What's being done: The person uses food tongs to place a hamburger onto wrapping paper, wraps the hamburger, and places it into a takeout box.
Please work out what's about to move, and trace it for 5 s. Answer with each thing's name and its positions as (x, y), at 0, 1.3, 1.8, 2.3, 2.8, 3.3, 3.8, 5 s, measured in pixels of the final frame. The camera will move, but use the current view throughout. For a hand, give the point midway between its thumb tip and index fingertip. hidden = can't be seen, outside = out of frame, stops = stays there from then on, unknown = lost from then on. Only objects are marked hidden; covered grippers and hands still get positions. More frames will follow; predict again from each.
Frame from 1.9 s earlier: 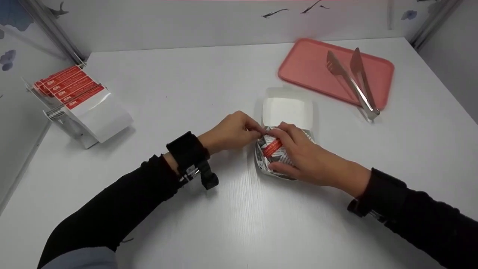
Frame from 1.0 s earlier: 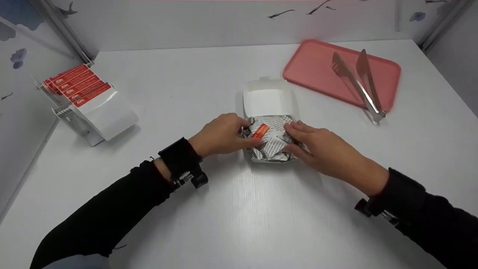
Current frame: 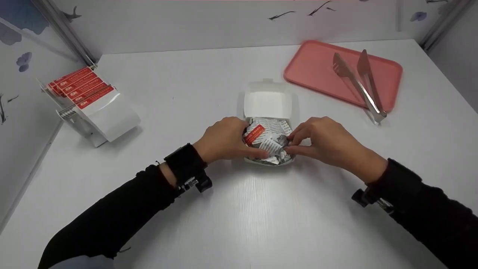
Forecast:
green and white takeout box: (268, 123) (267, 122) (268, 119) (267, 103) (274, 74) (268, 78) (266, 82) (267, 107)
paper-wrapped hamburger: (268, 139) (267, 139) (269, 135) (270, 120) (274, 98) (270, 104) (267, 105) (265, 132)
left hand: (261, 150) (262, 150) (265, 144) (269, 127) (257, 78) (254, 73) (255, 80) (254, 93)
right hand: (292, 153) (288, 158) (288, 132) (285, 108) (296, 84) (295, 85) (288, 88) (290, 92)

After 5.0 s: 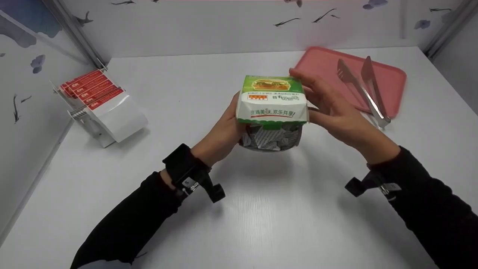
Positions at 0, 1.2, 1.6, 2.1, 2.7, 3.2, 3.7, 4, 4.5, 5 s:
green and white takeout box: (272, 111) (258, 107) (274, 100) (280, 100) (269, 93) (271, 94) stops
paper-wrapped hamburger: (270, 135) (271, 134) (268, 130) (267, 126) hidden hidden hidden hidden hidden hidden
left hand: (260, 97) (259, 107) (255, 78) (270, 101) (263, 94) (262, 90) (266, 95) (264, 98) (264, 97) (269, 97)
right hand: (295, 96) (284, 114) (280, 112) (284, 109) (294, 101) (287, 109) stops

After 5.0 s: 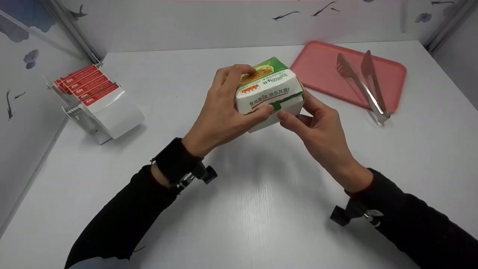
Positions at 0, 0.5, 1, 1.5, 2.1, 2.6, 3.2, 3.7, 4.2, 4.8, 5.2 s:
left hand: (267, 92) (272, 93) (274, 88) (281, 90) (284, 99) (281, 98) (281, 92) (282, 92) (280, 93) (279, 93) (285, 96)
right hand: (287, 103) (289, 101) (287, 101) (288, 99) (288, 100) (284, 105) (280, 110) (282, 109) (282, 110) (284, 107) (286, 106)

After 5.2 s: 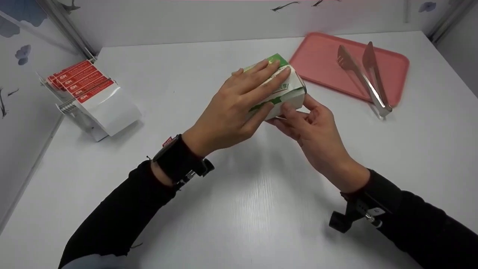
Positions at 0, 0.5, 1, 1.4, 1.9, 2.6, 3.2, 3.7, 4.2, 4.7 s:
green and white takeout box: (272, 88) (271, 88) (271, 86) (271, 86) (264, 86) (262, 91) (278, 79) (281, 77) (281, 79) (286, 80)
left hand: (284, 91) (280, 103) (279, 107) (286, 99) (281, 100) (284, 116) (253, 80) (257, 78) stops
right hand: (285, 100) (284, 99) (286, 95) (289, 92) (295, 89) (296, 86) (305, 75) (312, 72) (306, 75) (306, 76)

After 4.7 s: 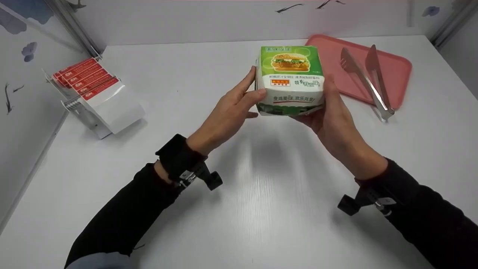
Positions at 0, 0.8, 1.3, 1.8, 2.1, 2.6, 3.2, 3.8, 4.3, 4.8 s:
green and white takeout box: (290, 81) (283, 82) (277, 85) (284, 92) (284, 93) (283, 94) (283, 96) (284, 97) (284, 111) (287, 115)
left hand: (264, 80) (267, 81) (275, 84) (280, 89) (287, 83) (291, 90) (284, 108) (287, 111) (283, 127) (285, 133)
right hand: (310, 78) (306, 79) (300, 85) (301, 95) (299, 96) (297, 95) (299, 99) (296, 94) (293, 116) (297, 123)

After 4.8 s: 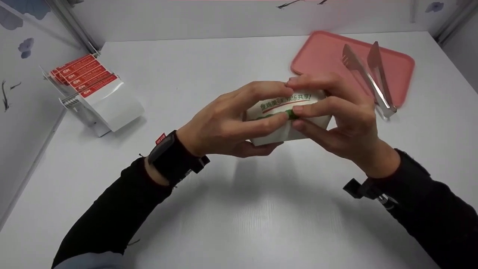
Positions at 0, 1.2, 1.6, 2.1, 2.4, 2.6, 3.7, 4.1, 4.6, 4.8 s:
green and white takeout box: (288, 114) (287, 125) (284, 117) (283, 120) (282, 124) (282, 124) (286, 128) (286, 129) (290, 132) (290, 135)
left hand: (287, 131) (290, 139) (287, 131) (287, 135) (284, 140) (283, 141) (287, 144) (286, 146) (291, 147) (294, 150)
right hand: (298, 121) (308, 139) (310, 128) (306, 136) (305, 141) (303, 144) (302, 148) (307, 146) (313, 149) (302, 147)

